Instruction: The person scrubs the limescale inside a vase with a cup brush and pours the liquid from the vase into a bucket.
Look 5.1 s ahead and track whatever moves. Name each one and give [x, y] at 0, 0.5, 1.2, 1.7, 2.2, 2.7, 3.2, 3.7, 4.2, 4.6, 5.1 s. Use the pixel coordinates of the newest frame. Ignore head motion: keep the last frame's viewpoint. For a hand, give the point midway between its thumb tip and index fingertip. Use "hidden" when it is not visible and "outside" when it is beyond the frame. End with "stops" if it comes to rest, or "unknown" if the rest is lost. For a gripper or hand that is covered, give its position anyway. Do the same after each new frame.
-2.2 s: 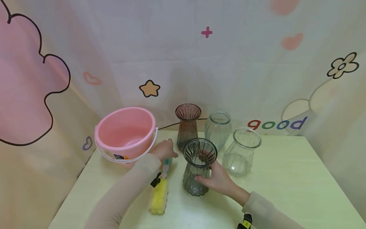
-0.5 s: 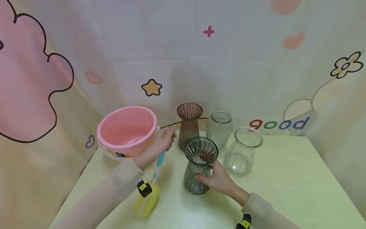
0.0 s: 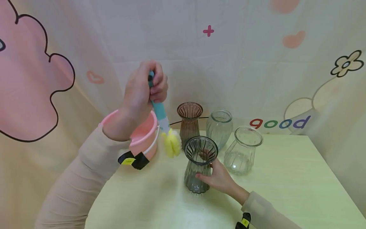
cup brush with yellow sponge head and teal handle: [164, 124] [193, 128] [194, 143] [197, 159] [196, 147] [196, 139] [196, 154] [197, 158] [198, 159] [194, 147] [196, 157]
left hand: [160, 80] [186, 83] [195, 109] [202, 134] [202, 118] [200, 106] [196, 125] [201, 132] [205, 133] [202, 115] [200, 127]

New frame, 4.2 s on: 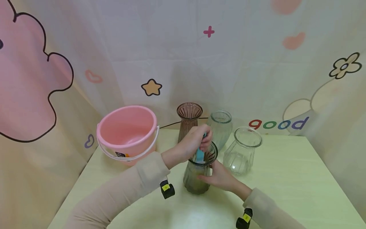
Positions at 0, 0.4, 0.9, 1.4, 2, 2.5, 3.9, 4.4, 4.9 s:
cup brush with yellow sponge head and teal handle: [200, 160] [198, 148] [198, 158] [197, 160] [198, 152] [198, 147] [196, 152] [197, 153] [200, 162]
left hand: [206, 134] [203, 115] [201, 127] [200, 133] [201, 122] [203, 116] [199, 121] [199, 121] [201, 135]

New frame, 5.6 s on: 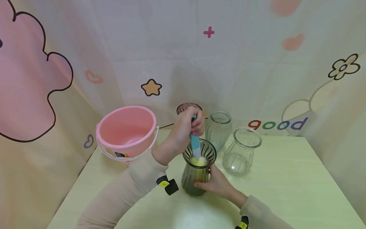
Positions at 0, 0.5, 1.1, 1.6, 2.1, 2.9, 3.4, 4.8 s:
cup brush with yellow sponge head and teal handle: [197, 151] [195, 147] [199, 160] [199, 162] [198, 152] [200, 162] stops
left hand: [197, 119] [195, 113] [201, 133] [200, 134] [199, 119] [201, 133] [199, 133] [203, 134]

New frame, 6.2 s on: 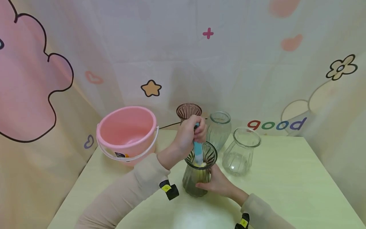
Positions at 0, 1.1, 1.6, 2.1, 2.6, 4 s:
cup brush with yellow sponge head and teal handle: [199, 157] [200, 164] [196, 149] [199, 160] [199, 161] [196, 135]
left hand: [199, 125] [202, 134] [194, 115] [200, 130] [201, 133] [192, 95]

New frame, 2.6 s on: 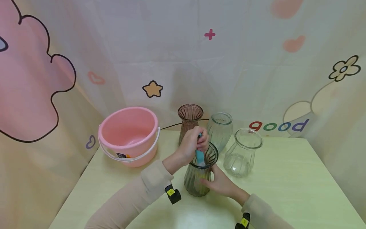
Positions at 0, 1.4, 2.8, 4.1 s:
cup brush with yellow sponge head and teal handle: [201, 162] [198, 135] [162, 159] [163, 180]
left hand: [202, 134] [194, 95] [173, 114] [174, 145]

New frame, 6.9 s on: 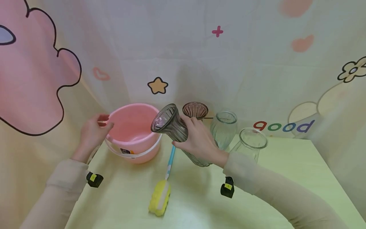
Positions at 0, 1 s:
smoky gray ribbed glass vase: [184, 137] [173, 99]
left hand: [117, 119] [113, 127]
right hand: [178, 128] [161, 103]

